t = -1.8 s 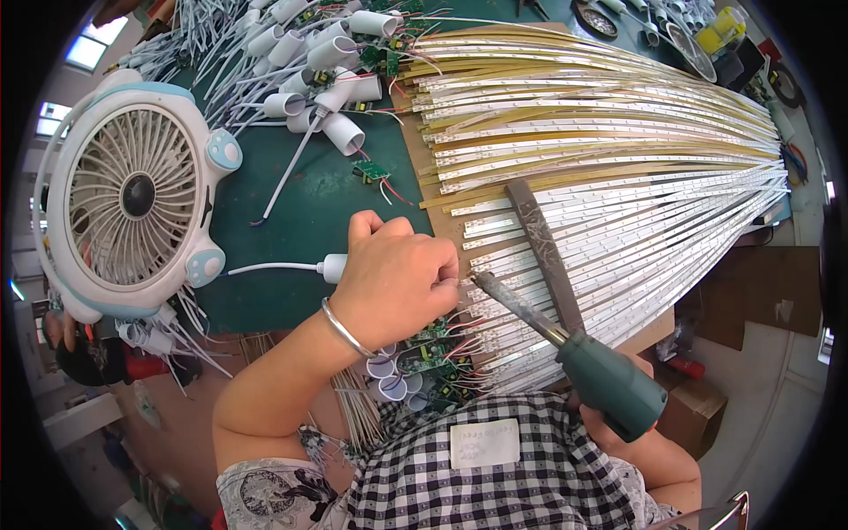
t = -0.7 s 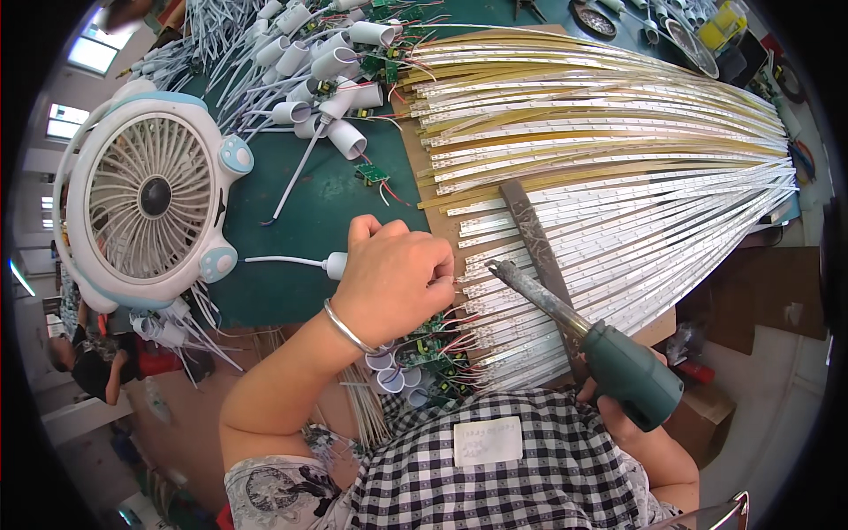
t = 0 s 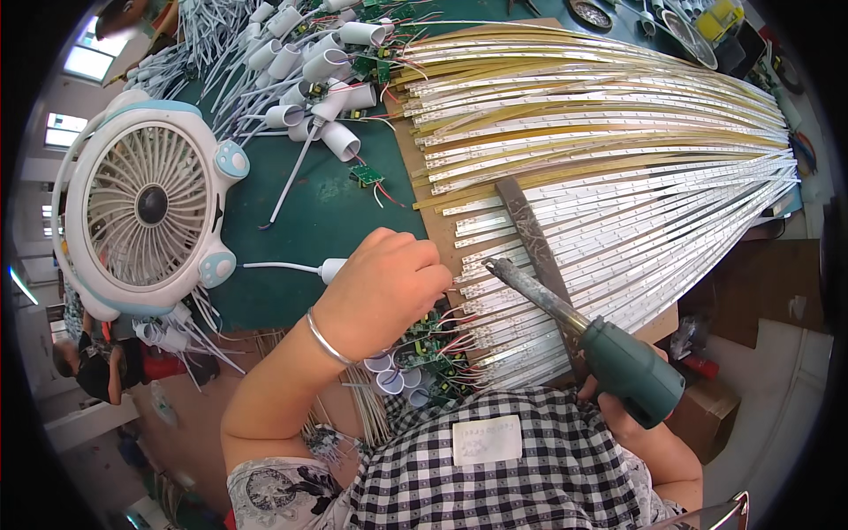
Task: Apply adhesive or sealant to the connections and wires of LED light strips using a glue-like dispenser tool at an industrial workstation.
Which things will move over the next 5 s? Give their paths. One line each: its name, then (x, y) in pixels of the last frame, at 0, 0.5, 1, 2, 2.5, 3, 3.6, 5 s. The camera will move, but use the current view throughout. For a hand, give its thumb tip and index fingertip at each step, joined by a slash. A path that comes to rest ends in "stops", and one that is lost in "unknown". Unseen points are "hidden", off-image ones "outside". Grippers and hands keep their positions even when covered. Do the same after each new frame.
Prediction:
green soldering gun: (625, 366) (626, 364) (627, 363) (597, 374) (658, 337) (665, 331) (662, 338) (622, 370)
white end cap with cable and circuit board: (301, 130) (301, 130) (301, 130) (301, 130) (301, 130) (275, 141) (242, 158) (360, 250)
left hand: (434, 294)/(437, 288) (433, 295)/(433, 284) (438, 286)/(434, 283) (443, 284)/(441, 286) (448, 283)/(445, 288) (379, 129)/(378, 122) (223, 118)/(219, 107) (442, 302)/(452, 296)
right hand: (590, 395)/(589, 370) (593, 399)/(597, 344) (595, 402)/(593, 346) (574, 403)/(573, 375) (630, 380)/(631, 326) (636, 374)/(631, 320) (637, 379)/(626, 323) (595, 400)/(594, 350)

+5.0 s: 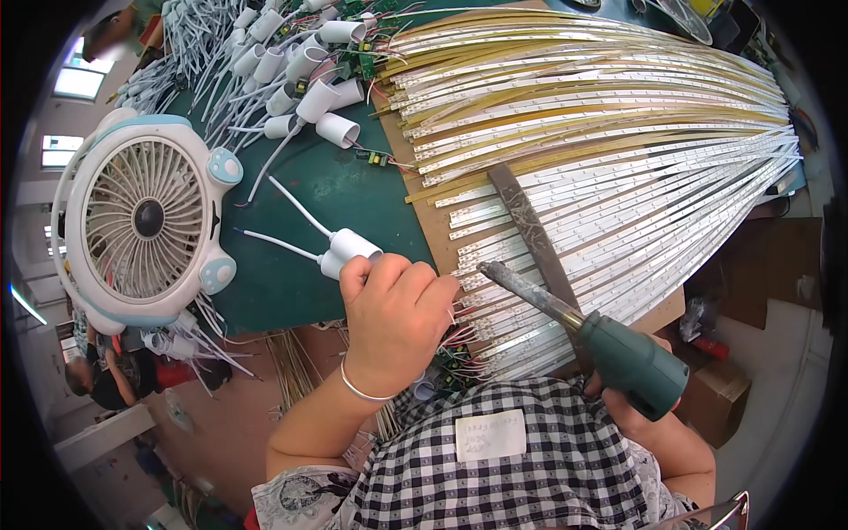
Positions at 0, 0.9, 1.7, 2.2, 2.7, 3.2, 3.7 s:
green soldering gun: (625, 359) (601, 363) (628, 357) (602, 361) (637, 346) (637, 347) (641, 340)
right hand: (598, 390)/(595, 339) (580, 394)/(580, 362) (587, 396)/(588, 363) (582, 395)/(582, 358) (608, 376)/(601, 346) (608, 377)/(599, 349) (618, 384)/(610, 325)

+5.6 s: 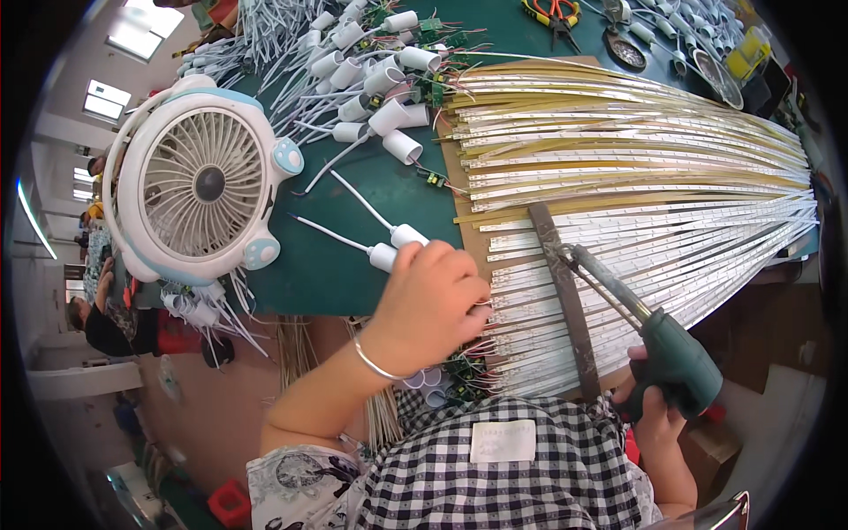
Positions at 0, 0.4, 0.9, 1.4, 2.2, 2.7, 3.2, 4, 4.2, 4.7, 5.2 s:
green soldering gun: (676, 356) (674, 359) (669, 365) (655, 378) (611, 401) (601, 396) (603, 398) (631, 387) stops
white end cap with cable and circuit board: (403, 147) (402, 141) (412, 217) (423, 241) (420, 244) (423, 244) (421, 244) (421, 243) (425, 241) (445, 238) (446, 238)
left hand: (474, 299)/(476, 292) (448, 193)/(454, 188) (460, 285)/(473, 278) (467, 320)/(483, 310) (469, 317)/(482, 311) (465, 318)/(481, 310) (466, 317)/(481, 310) (464, 318)/(481, 309) (464, 318)/(481, 310) (469, 325)/(480, 314) (473, 318)/(484, 313)
right hand: (649, 390)/(647, 342) (647, 390)/(644, 343) (646, 394)/(637, 348) (630, 405)/(619, 365) (582, 428)/(591, 396) (575, 429)/(582, 388) (577, 427)/(581, 397) (595, 415)/(596, 385) (597, 415)/(597, 384) (598, 415)/(598, 386) (595, 420)/(595, 392)

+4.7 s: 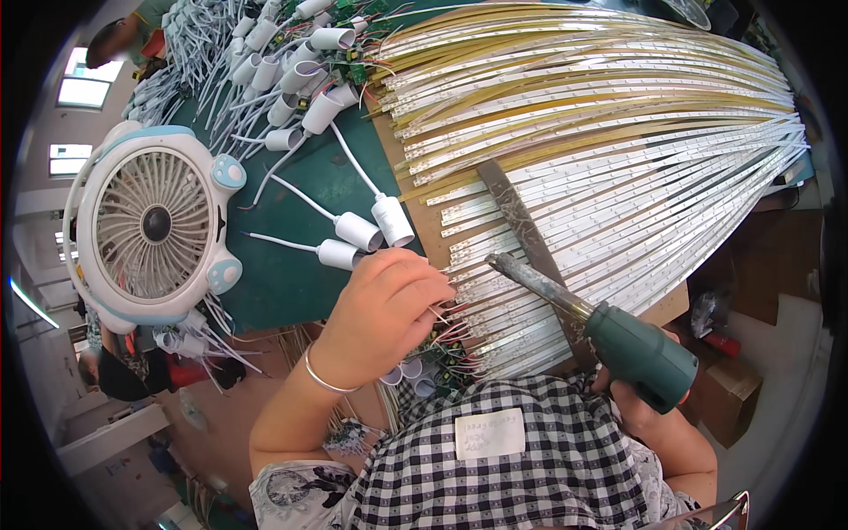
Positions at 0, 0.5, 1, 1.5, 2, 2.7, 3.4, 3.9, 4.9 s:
green soldering gun: (635, 350) (632, 353) (611, 363) (647, 348) (653, 344) (672, 315) (682, 316) (669, 325) (641, 352)
white end cap with cable and circuit board: (299, 77) (299, 77) (299, 77) (299, 77) (299, 77) (299, 77) (302, 74) (314, 139) (351, 280)
left hand: (438, 310)/(445, 298) (442, 301)/(450, 295) (443, 296)/(449, 292) (442, 297)/(449, 293) (443, 298)/(451, 293) (434, 277)/(432, 266) (304, 44)/(310, 38) (433, 308)/(439, 301) (440, 311)/(447, 302)
right hand: (599, 386)/(594, 355) (597, 391)/(592, 361) (584, 401)/(584, 368) (609, 392)/(605, 339) (627, 383)/(612, 331) (646, 354)/(641, 302) (654, 357)/(650, 298) (643, 366)/(636, 301) (610, 381)/(604, 351)

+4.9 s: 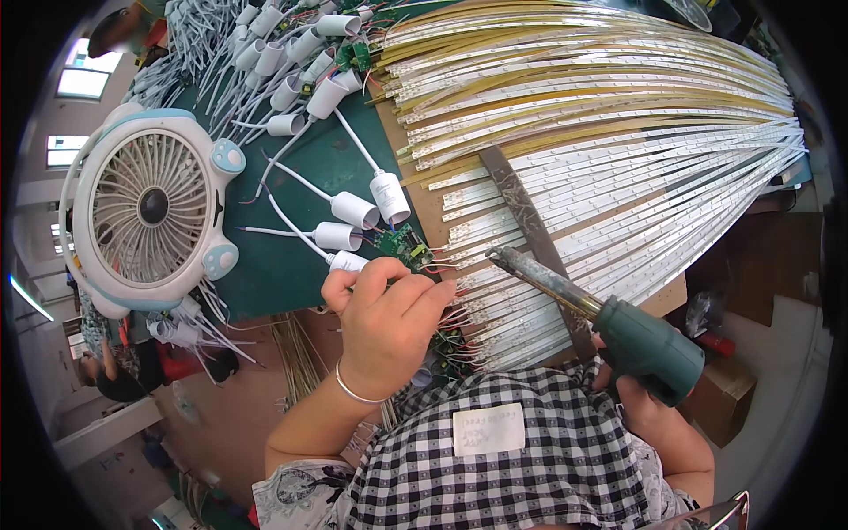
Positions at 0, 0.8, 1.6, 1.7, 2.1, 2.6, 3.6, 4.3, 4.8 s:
green soldering gun: (641, 343) (570, 219) (650, 336) (648, 341) (617, 363) (603, 361) (608, 357) (641, 344) (640, 340)
right hand: (610, 373)/(604, 342) (560, 268)/(520, 215) (630, 382)/(612, 312) (628, 387)/(611, 327) (590, 395)/(588, 357) (577, 400)/(582, 351) (583, 397)/(582, 355) (613, 375)/(605, 338) (617, 375)/(605, 337)

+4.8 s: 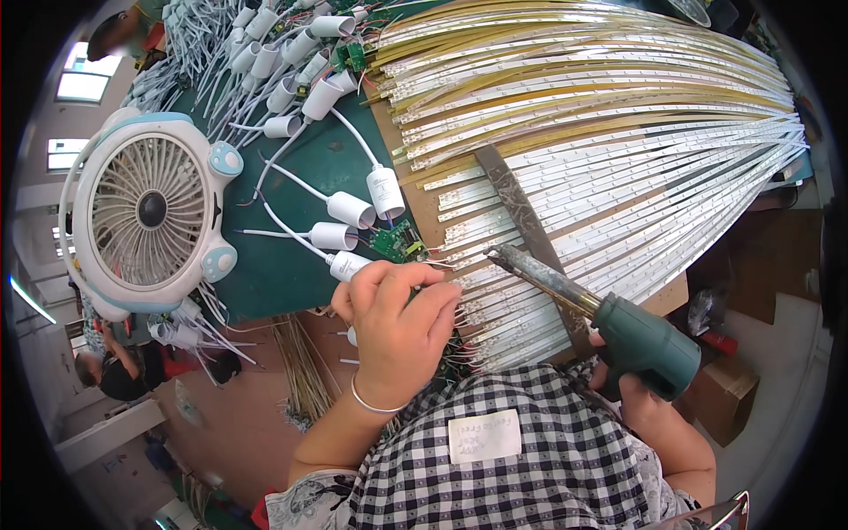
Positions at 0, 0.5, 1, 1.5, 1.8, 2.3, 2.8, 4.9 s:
green soldering gun: (640, 341) (639, 341) (620, 362) (608, 360) (641, 350) (711, 267) (764, 252) (808, 185)
white end cap with cable and circuit board: (348, 266) (347, 265) (346, 266) (339, 263) (339, 262) (341, 265) (318, 293) (318, 293)
left hand: (443, 301)/(449, 295) (439, 293)/(438, 290) (435, 297)/(439, 292) (437, 293)/(440, 289) (438, 293)/(440, 291) (439, 296)/(442, 292) (381, 372)/(388, 307) (523, 267)/(541, 262)
right hand: (616, 376)/(605, 337) (617, 376)/(604, 336) (590, 396)/(584, 363) (580, 397)/(586, 352) (602, 391)/(603, 339) (705, 307)/(667, 268) (762, 282)/(723, 227) (766, 203)/(766, 197)

